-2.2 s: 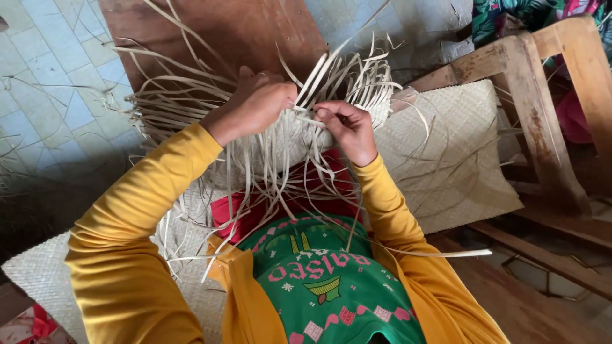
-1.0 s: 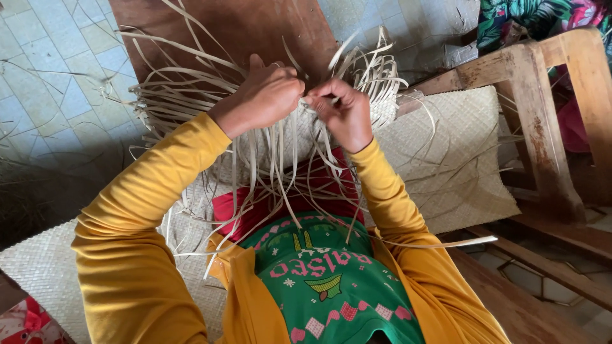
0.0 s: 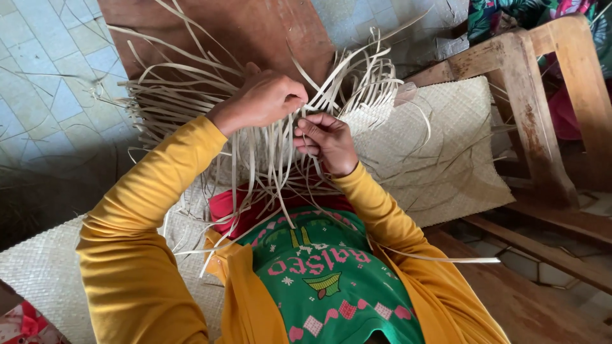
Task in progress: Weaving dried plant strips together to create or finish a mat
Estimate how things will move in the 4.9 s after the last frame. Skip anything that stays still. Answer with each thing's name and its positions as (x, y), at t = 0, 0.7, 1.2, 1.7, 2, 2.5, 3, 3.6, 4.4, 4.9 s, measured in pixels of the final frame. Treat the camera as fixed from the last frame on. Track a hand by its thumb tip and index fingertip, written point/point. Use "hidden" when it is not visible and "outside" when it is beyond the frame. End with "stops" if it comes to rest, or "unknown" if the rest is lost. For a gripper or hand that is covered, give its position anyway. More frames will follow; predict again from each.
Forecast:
left hand: (296, 100)/(291, 112) (293, 101)/(287, 114) (294, 100)/(292, 106) (289, 96)/(284, 108) (295, 97)/(287, 111) (296, 101)/(284, 111) (299, 101)/(283, 111) (306, 105)/(290, 108) (309, 108)/(294, 109) (306, 114)/(291, 112)
right hand: (303, 125)/(302, 124) (322, 102)/(317, 97) (305, 118)/(308, 114) (352, 159)/(360, 142) (329, 113)/(322, 107) (305, 122)/(302, 123) (337, 97)/(332, 91) (307, 124)/(307, 125) (308, 125)/(309, 126) (375, 91)/(371, 87)

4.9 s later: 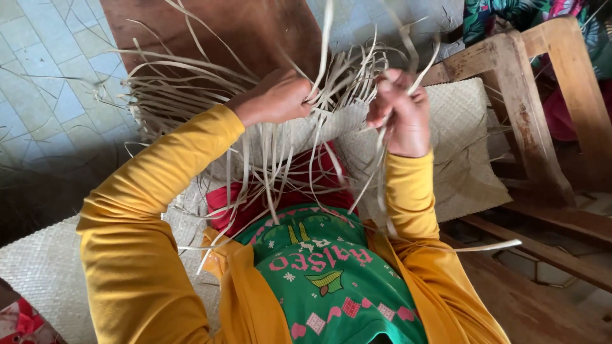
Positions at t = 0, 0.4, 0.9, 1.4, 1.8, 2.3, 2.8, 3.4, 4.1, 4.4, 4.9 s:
left hand: (305, 110)/(291, 108) (304, 104)/(285, 108) (304, 104)/(291, 102) (308, 103)/(293, 102) (305, 106)/(291, 106) (308, 109)/(291, 105) (316, 108)/(299, 106) (316, 108)/(301, 101) (316, 113)/(301, 104) (315, 112)/(300, 103) (318, 106)/(298, 103)
right hand: (375, 86)/(371, 82) (322, 101)/(322, 98) (311, 122)/(309, 118) (319, 120)/(311, 120) (329, 103)/(323, 110) (324, 97)/(327, 99) (313, 122)/(313, 123) (319, 121)/(316, 122) (330, 111)/(331, 105) (325, 105)/(330, 99) (329, 107)/(335, 93)

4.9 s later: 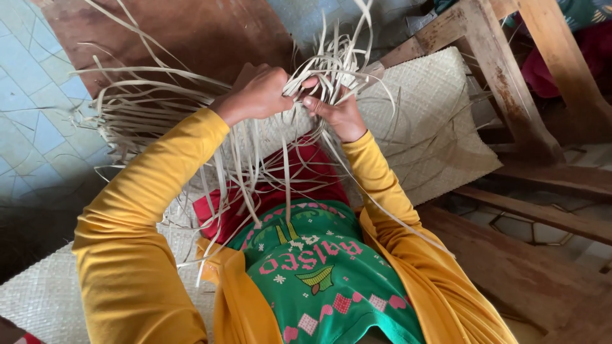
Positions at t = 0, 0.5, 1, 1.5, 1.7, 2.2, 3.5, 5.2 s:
left hand: (292, 102)/(272, 102) (287, 101)/(275, 97) (281, 97)/(273, 98) (291, 98)/(277, 100) (295, 102)/(285, 101) (294, 99)/(281, 98) (289, 97)/(282, 94) (248, 8)/(236, 1)
right hand: (301, 102)/(306, 86) (304, 95)/(306, 84) (310, 117)/(312, 108) (302, 117)/(298, 115) (304, 107)/(300, 115) (311, 102)/(309, 95) (541, 159)/(450, 80) (299, 150)/(298, 126)

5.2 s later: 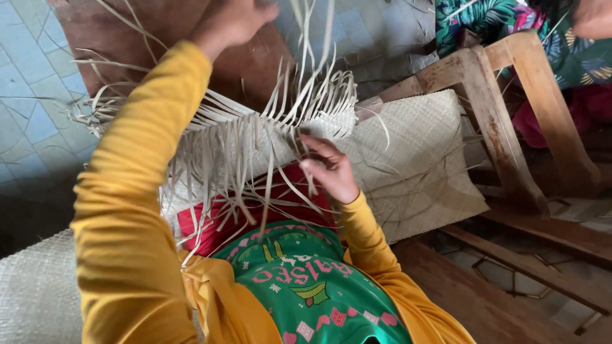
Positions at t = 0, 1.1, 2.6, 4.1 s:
left hand: (270, 27)/(259, 20) (277, 106)/(282, 109) (305, 117)/(315, 118) unknown
right hand: (300, 161)/(302, 138) (315, 137)/(314, 130) (302, 139)/(308, 135) (314, 137)/(318, 125)

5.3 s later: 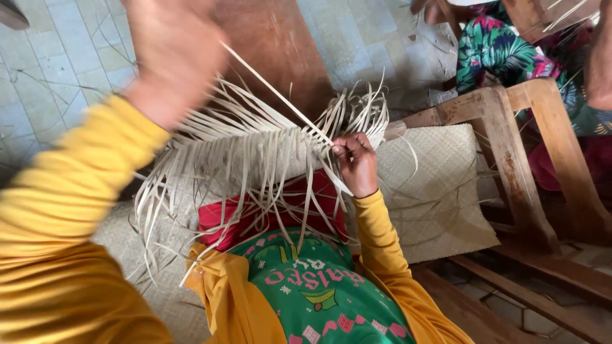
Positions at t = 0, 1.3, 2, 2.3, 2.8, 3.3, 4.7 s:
partly woven straw mat with loose strips: (263, 161) (270, 157) (270, 158) (272, 156) (272, 155) (273, 156) (277, 153)
left hand: (195, 15)/(213, 31) (295, 118)/(300, 123) (293, 108)/(295, 116) (288, 110)/(294, 120) (289, 109)/(290, 122) (295, 116)/(281, 125) (302, 125)/(293, 131)
right hand: (336, 146)/(334, 143) (316, 127)/(314, 121) (313, 110)/(314, 102) (313, 109)/(317, 105) (312, 117)/(314, 113) (300, 137)/(301, 133) (362, 101)/(351, 101)

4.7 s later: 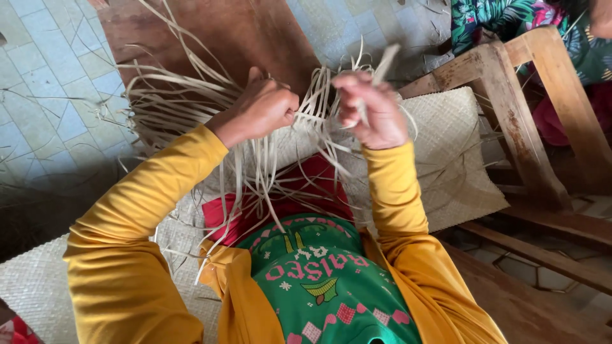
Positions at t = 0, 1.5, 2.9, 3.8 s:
right hand: (346, 82)/(335, 83) (289, 136)/(291, 130) (337, 100)/(331, 102) (300, 133)/(301, 129)

